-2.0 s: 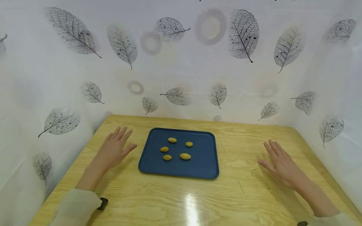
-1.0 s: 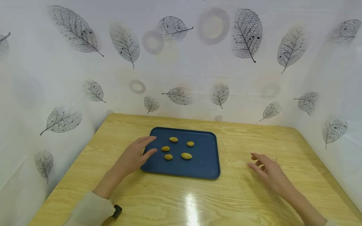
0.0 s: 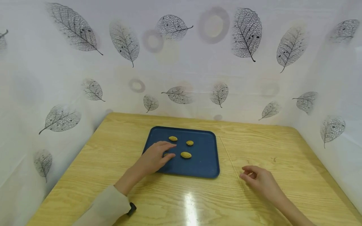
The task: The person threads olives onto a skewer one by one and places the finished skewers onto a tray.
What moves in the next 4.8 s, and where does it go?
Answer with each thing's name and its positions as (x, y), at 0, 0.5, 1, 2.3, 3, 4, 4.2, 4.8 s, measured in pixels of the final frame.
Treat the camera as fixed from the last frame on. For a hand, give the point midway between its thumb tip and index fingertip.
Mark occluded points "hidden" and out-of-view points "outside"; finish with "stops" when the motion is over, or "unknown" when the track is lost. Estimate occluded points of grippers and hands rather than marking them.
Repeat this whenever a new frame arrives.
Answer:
wooden skewer: (231, 163) (231, 163) (231, 163) (235, 162) (238, 153) (226, 152) (219, 152) (214, 160)
large yellow-green olive: (186, 155) (186, 155) (186, 155) (186, 155) (186, 155) (183, 149) (180, 147) (176, 143)
left hand: (175, 152) (179, 153) (180, 153) (184, 155) (185, 155) (184, 151) (181, 148) (177, 143)
right hand: (241, 173) (238, 178) (238, 179) (245, 182) (246, 176) (242, 175) (239, 175) (235, 176)

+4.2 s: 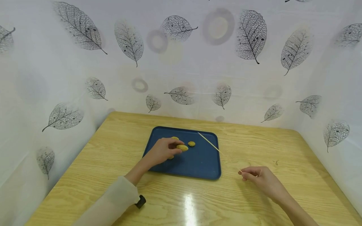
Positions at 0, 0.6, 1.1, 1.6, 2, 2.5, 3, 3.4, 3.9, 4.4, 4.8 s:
wooden skewer: (221, 153) (216, 162) (213, 162) (213, 161) (212, 159) (211, 158) (209, 158) (208, 157) (208, 157) stops
large yellow-green olive: (183, 148) (178, 144) (178, 144) (178, 142) (179, 141) (179, 140) (179, 141) (180, 141) stops
left hand: (183, 149) (179, 144) (179, 144) (179, 142) (180, 140) (180, 140) (181, 141) (182, 141) stops
right hand: (241, 177) (237, 178) (234, 178) (235, 177) (234, 176) (233, 174) (232, 175) (231, 175) (230, 175) stops

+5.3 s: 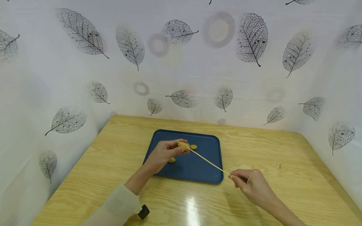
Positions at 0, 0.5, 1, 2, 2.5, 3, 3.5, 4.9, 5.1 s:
wooden skewer: (205, 159) (204, 159) (203, 159) (202, 158) (201, 157) (200, 157) (199, 156) (196, 156) (196, 155)
right hand: (228, 178) (227, 178) (226, 178) (224, 178) (223, 177) (222, 176) (221, 177) (219, 176) (218, 175)

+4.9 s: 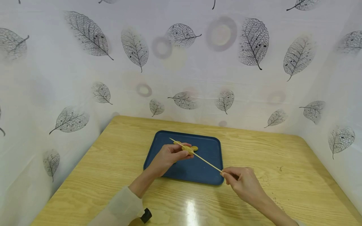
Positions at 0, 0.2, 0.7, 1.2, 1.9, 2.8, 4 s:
left hand: (190, 151) (190, 151) (191, 152) (191, 153) (193, 154) (194, 155) (194, 157)
right hand: (220, 176) (220, 176) (219, 176) (218, 175) (218, 175) (215, 173) (212, 173)

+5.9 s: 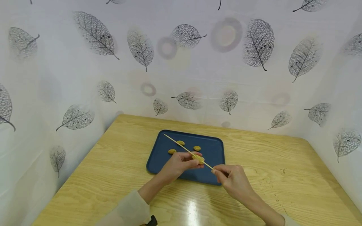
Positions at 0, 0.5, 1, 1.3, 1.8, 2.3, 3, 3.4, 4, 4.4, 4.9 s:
large yellow-green olive: (199, 159) (199, 160) (200, 161) (201, 162) (202, 162) (203, 163) (203, 164) (203, 163) (205, 165) (206, 167) (208, 169)
left hand: (201, 160) (201, 161) (202, 162) (203, 162) (203, 163) (204, 163) (205, 165) (205, 163) (207, 166) (208, 169) (209, 169)
right hand: (211, 172) (211, 173) (209, 172) (209, 172) (208, 172) (208, 173) (208, 172) (208, 171) (211, 174) (211, 179) (215, 181)

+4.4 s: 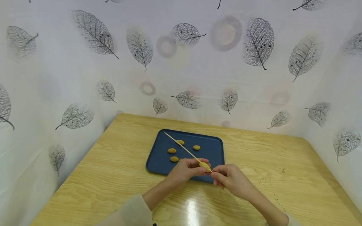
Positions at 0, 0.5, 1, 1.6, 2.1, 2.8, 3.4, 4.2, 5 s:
wooden skewer: (191, 153) (193, 155) (200, 155) (209, 160) (212, 161) (212, 162) (210, 166) (207, 170) (206, 169)
large yellow-green olive: (205, 166) (207, 168) (214, 168) (223, 172) (226, 173) (227, 174) (225, 177) (224, 180) (222, 181)
small yellow-green olive: (174, 159) (174, 159) (174, 159) (174, 159) (174, 159) (175, 158) (175, 151) stops
left hand: (207, 168) (208, 168) (194, 164) (171, 152) (172, 159) (175, 159) (174, 152) (175, 151) (176, 150)
right hand: (211, 178) (214, 180) (221, 179) (230, 181) (234, 183) (233, 183) (233, 185) (231, 188) (229, 189)

